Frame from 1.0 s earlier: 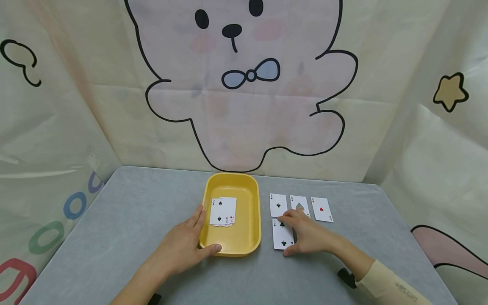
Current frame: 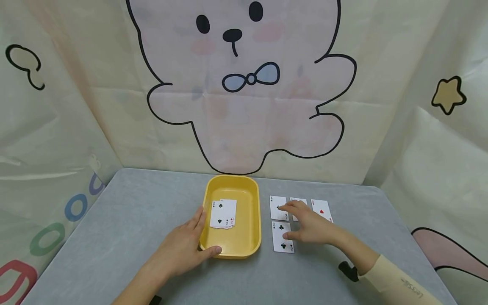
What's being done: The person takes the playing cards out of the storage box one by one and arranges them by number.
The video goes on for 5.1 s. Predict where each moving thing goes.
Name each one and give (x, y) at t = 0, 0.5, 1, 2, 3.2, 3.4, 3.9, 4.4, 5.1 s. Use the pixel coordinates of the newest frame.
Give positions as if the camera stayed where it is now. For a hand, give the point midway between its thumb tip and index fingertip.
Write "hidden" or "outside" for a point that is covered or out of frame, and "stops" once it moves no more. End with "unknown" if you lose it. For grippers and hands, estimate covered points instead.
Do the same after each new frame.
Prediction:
right hand: (285, 224) (272, 208) (253, 198) (225, 198) (218, 217) stops

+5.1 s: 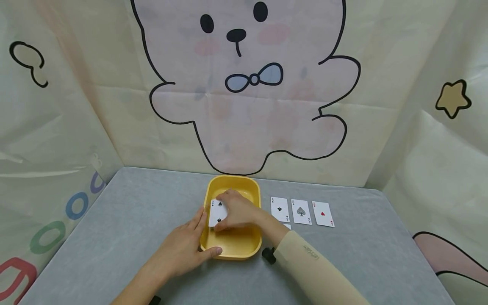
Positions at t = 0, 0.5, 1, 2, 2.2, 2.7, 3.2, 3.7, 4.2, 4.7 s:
two of spades playing card: (220, 213) (231, 209) (250, 210) (296, 230) (301, 234) (309, 238) stops
right hand: (217, 215) (228, 211) (248, 212) (293, 232) (299, 237) (307, 241) (306, 244) (306, 231) (287, 210) (260, 199)

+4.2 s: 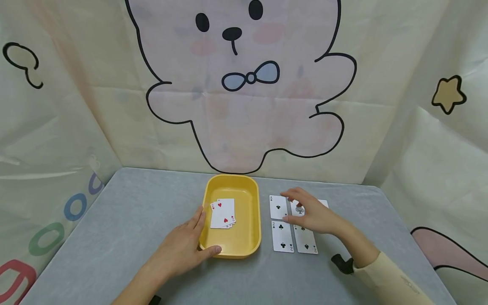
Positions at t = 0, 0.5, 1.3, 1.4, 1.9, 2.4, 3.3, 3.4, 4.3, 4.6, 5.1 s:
two of hearts playing card: (222, 213) (222, 213) (222, 213) (222, 213) (221, 212) (221, 213) (225, 209) (228, 208) (259, 206) (272, 208) (298, 213)
right hand: (285, 208) (258, 197) (222, 209) (220, 211) (219, 215) (220, 217) (223, 211) (225, 210) (257, 208) (270, 210) (295, 214)

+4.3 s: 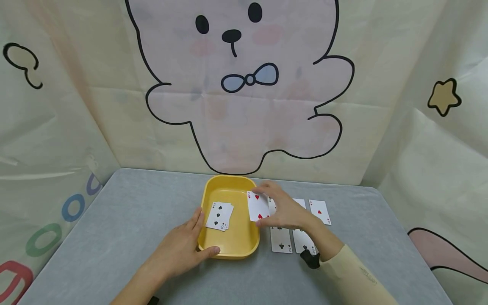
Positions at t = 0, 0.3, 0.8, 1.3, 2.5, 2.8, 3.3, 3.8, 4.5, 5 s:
two of hearts playing card: (258, 206) (271, 208) (297, 213) (317, 222) (329, 241) stops
right hand: (256, 208) (269, 211) (294, 214) (315, 224) (327, 243) (327, 242) (329, 230) (314, 210) (282, 205) (264, 202)

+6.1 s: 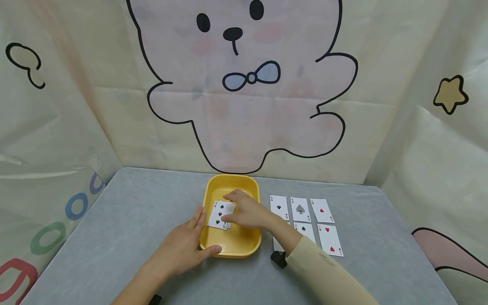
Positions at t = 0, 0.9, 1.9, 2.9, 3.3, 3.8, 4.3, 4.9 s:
three of spades playing card: (220, 214) (219, 216) (219, 216) (218, 214) (217, 214) (220, 211) (232, 214) (251, 226)
right hand: (225, 209) (220, 218) (219, 219) (218, 215) (216, 215) (218, 212) (232, 215) (251, 227)

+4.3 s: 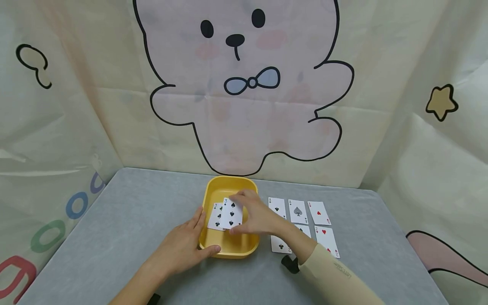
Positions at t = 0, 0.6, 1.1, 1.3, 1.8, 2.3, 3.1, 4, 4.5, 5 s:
three of spades playing card: (232, 214) (251, 225) (271, 237) (276, 244) (284, 261) (287, 272) (284, 275) stops
right hand: (231, 215) (250, 227) (270, 239) (275, 245) (284, 264) (287, 276) (287, 265) (260, 220) (241, 204) (223, 205)

